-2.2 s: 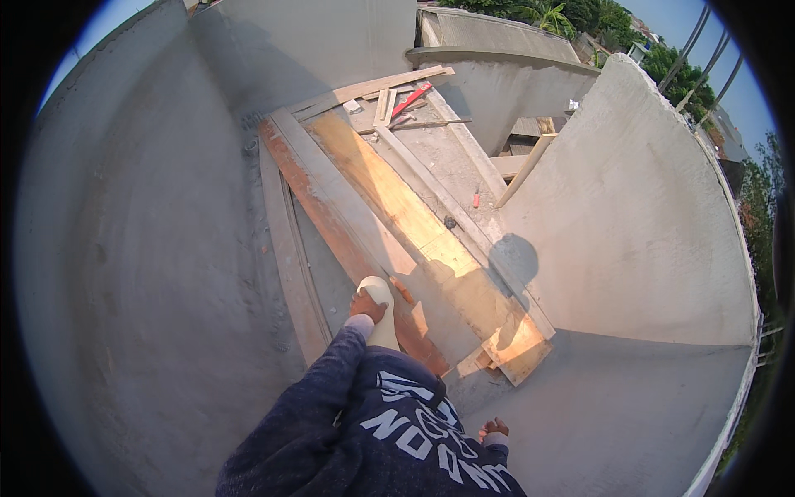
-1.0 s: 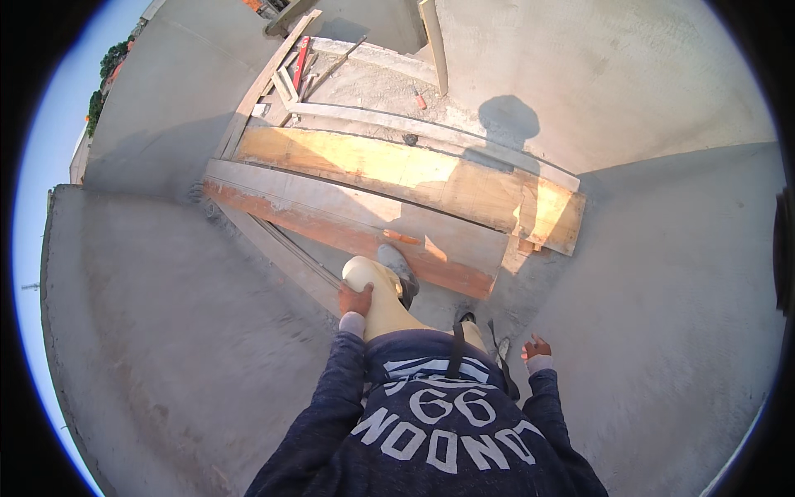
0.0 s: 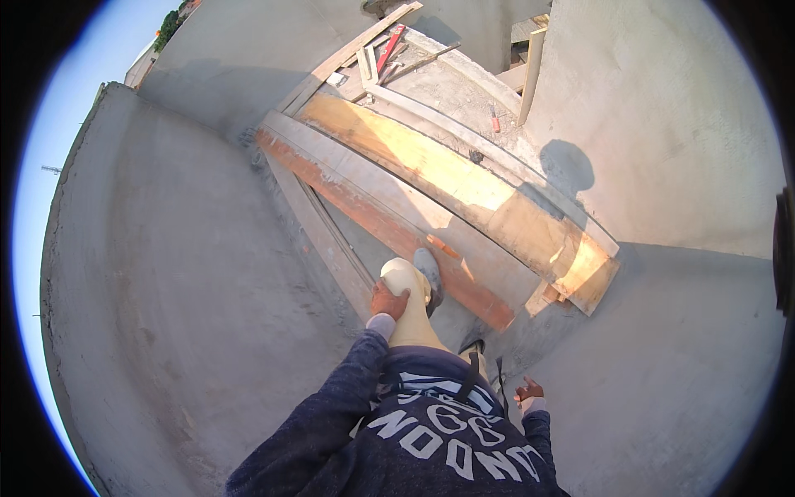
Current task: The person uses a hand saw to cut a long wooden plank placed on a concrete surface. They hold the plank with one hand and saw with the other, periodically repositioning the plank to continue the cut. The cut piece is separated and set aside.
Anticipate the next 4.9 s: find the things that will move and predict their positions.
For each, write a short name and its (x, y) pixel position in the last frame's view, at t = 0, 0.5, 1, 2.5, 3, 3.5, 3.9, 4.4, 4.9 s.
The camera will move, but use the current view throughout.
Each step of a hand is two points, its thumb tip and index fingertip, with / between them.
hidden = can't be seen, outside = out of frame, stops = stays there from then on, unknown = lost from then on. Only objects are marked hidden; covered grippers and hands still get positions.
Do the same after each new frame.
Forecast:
left hand: (409, 292)/(379, 280) (410, 290)/(381, 277) (415, 283)/(387, 271) (417, 272)/(396, 257) (429, 234)/(415, 229) (460, 245)/(453, 238) (465, 240)/(458, 231) stops
right hand: (515, 389)/(523, 378) (497, 407)/(499, 393) (509, 395)/(507, 384) (514, 314)/(511, 302) (483, 324)/(489, 306) (474, 306)/(491, 285) (448, 266)/(456, 247) (442, 247)/(438, 235) (463, 265)/(458, 252)

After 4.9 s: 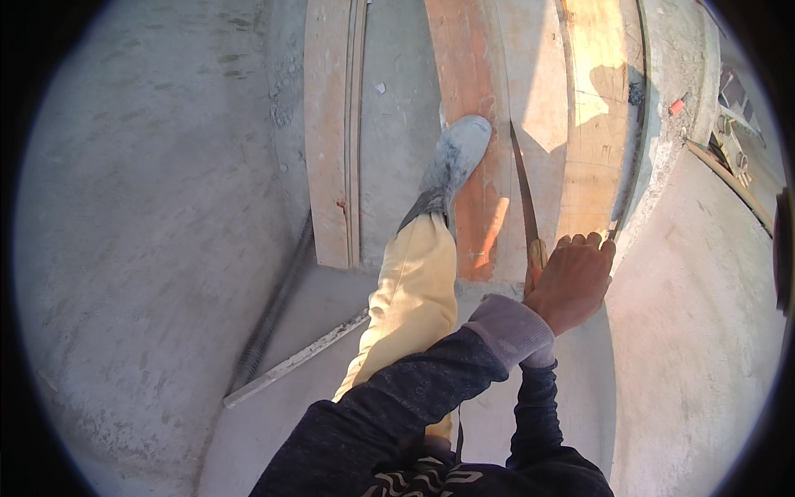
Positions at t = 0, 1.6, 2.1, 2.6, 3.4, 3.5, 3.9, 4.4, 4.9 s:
hand saw with orange handle: (529, 214) (521, 235) (525, 237) (528, 237) (533, 198) (529, 241) (531, 180) (534, 180) (528, 185)
left hand: (601, 280)/(600, 257) (564, 320)/(564, 311) (576, 310)/(572, 308) (575, 316)/(570, 311) (558, 329)/(556, 327) (563, 326)/(560, 323) (550, 315)/(549, 312) (504, 289)/(499, 267) (442, 134)/(433, 120)
right hand: (534, 239)/(548, 216) (531, 262)/(540, 245) (535, 265)/(544, 248) (541, 264)/(552, 245) (529, 224)/(532, 208) (530, 267)/(538, 249) (531, 203)/(538, 188) (518, 187)/(536, 169) (525, 215)/(536, 196)

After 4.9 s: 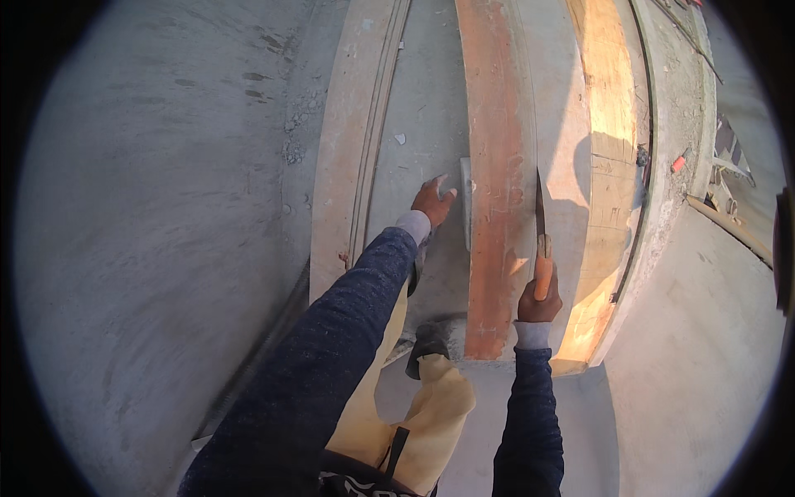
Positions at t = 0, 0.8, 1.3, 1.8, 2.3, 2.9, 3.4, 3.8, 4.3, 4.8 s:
hand saw with orange handle: (543, 242) (541, 242) (547, 240) (535, 238) (533, 242) (540, 243) (544, 298) (540, 234) (538, 257) (537, 284)
long reddish and grey plank: (524, 149) (526, 194) (514, 220) (520, 210) (518, 201) (521, 212) (519, 223) (519, 218) (513, 214) (515, 213)
left hand: (449, 191)/(439, 176) (481, 226)/(484, 215) (468, 216)/(467, 217) (468, 236)/(448, 198) (463, 224)/(443, 194) (493, 221)/(481, 215) (493, 206)/(480, 202) (497, 191)/(482, 192) (494, 191)/(481, 193) (490, 191)/(477, 188)
right hand: (534, 275)/(546, 254) (538, 274)/(548, 253) (546, 273)/(556, 255) (526, 260)/(541, 240) (524, 257)/(538, 237) (538, 277)/(547, 258) (544, 348)/(554, 330) (541, 267)/(546, 249) (541, 291)/(545, 274) (539, 320)/(547, 302)

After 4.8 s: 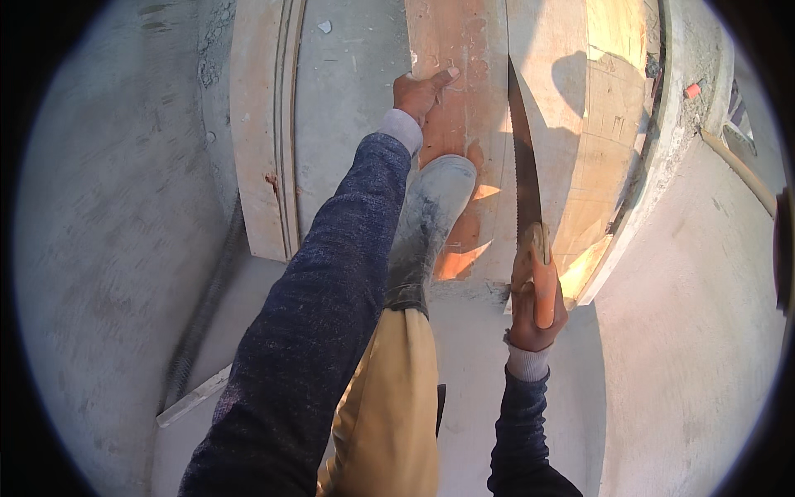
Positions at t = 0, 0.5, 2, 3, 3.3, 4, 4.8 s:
hand saw with orange handle: (530, 205) (538, 232) (536, 189) (548, 137) (536, 242) (524, 198) (539, 165)
long reddish and grey plank: (494, 97) (501, 100) (499, 118) (504, 115) (505, 122) (491, 112) (506, 125)
right hand: (532, 261)/(545, 234) (535, 284)/(545, 256) (543, 248)/(550, 222) (536, 189)/(542, 171) (535, 285)/(545, 259) (526, 258)/(535, 231) (529, 223)/(538, 198)

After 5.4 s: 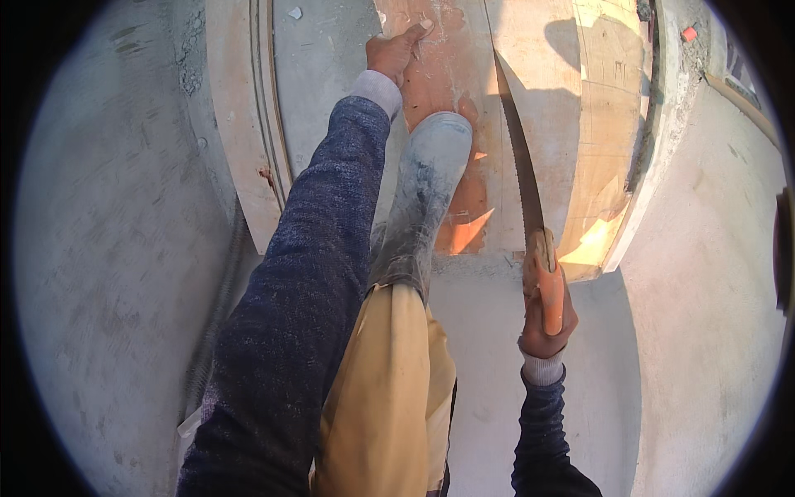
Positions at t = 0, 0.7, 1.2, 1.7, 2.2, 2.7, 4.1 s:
hand saw with orange handle: (533, 209) (523, 101) (527, 115) (515, 146) (539, 192) (536, 200) (525, 170)
long reddish and grey plank: (482, 77) (486, 76) (492, 87) (480, 89) (486, 87) (485, 89) (487, 96)
left hand: (426, 23)/(406, 28) (429, 27)/(411, 33) (421, 26)/(409, 34) (424, 25)/(413, 34) (414, 26)/(401, 37) (429, 55)/(424, 53) (437, 78)/(427, 75)
right hand: (535, 275)/(546, 243) (532, 182)/(538, 156) (525, 182)/(529, 157) (532, 211)/(535, 187) (542, 259)/(553, 229) (549, 267)/(557, 235) (533, 242)/(539, 211)

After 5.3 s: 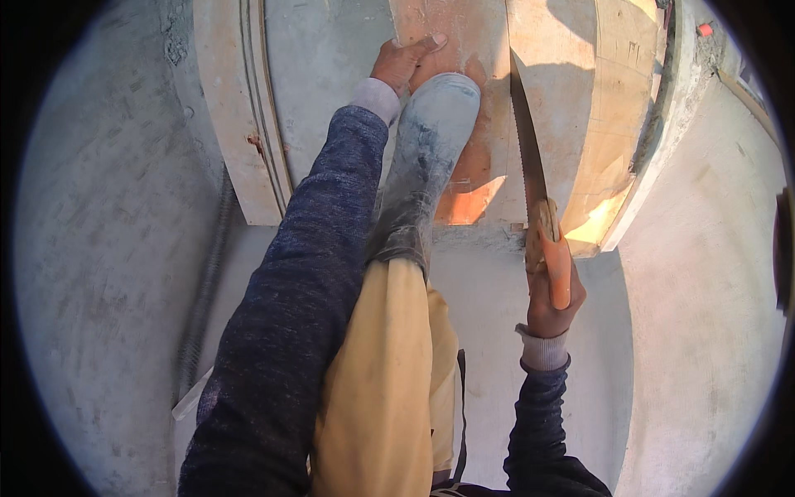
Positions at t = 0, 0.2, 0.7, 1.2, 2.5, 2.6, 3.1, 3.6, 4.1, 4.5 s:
hand saw with orange handle: (539, 193) (528, 166) (532, 210) (539, 230) (530, 222) (531, 238) (536, 253) (537, 252) (531, 239) (530, 260)
long reddish and grey plank: (497, 62) (487, 55) (489, 54) (496, 62) (494, 70) (495, 74) (497, 81) (497, 88) stops
left hand: (441, 42)/(430, 40) (437, 43)/(425, 41) (436, 44)/(425, 43) (437, 43)/(424, 43) (438, 49)/(427, 45) (438, 50)/(425, 46) (434, 43)/(424, 42) (435, 44)/(425, 41) (425, 36)/(423, 45) (428, 40)/(420, 41)
right hand: (545, 246)/(551, 218) (539, 231)/(545, 205) (537, 277)/(548, 250) (542, 301)/(555, 271) (537, 211)/(543, 183) (537, 224)/(543, 195) (536, 323)/(545, 297) (539, 327)/(549, 301) (533, 309)/(543, 281) (532, 330)/(539, 302)

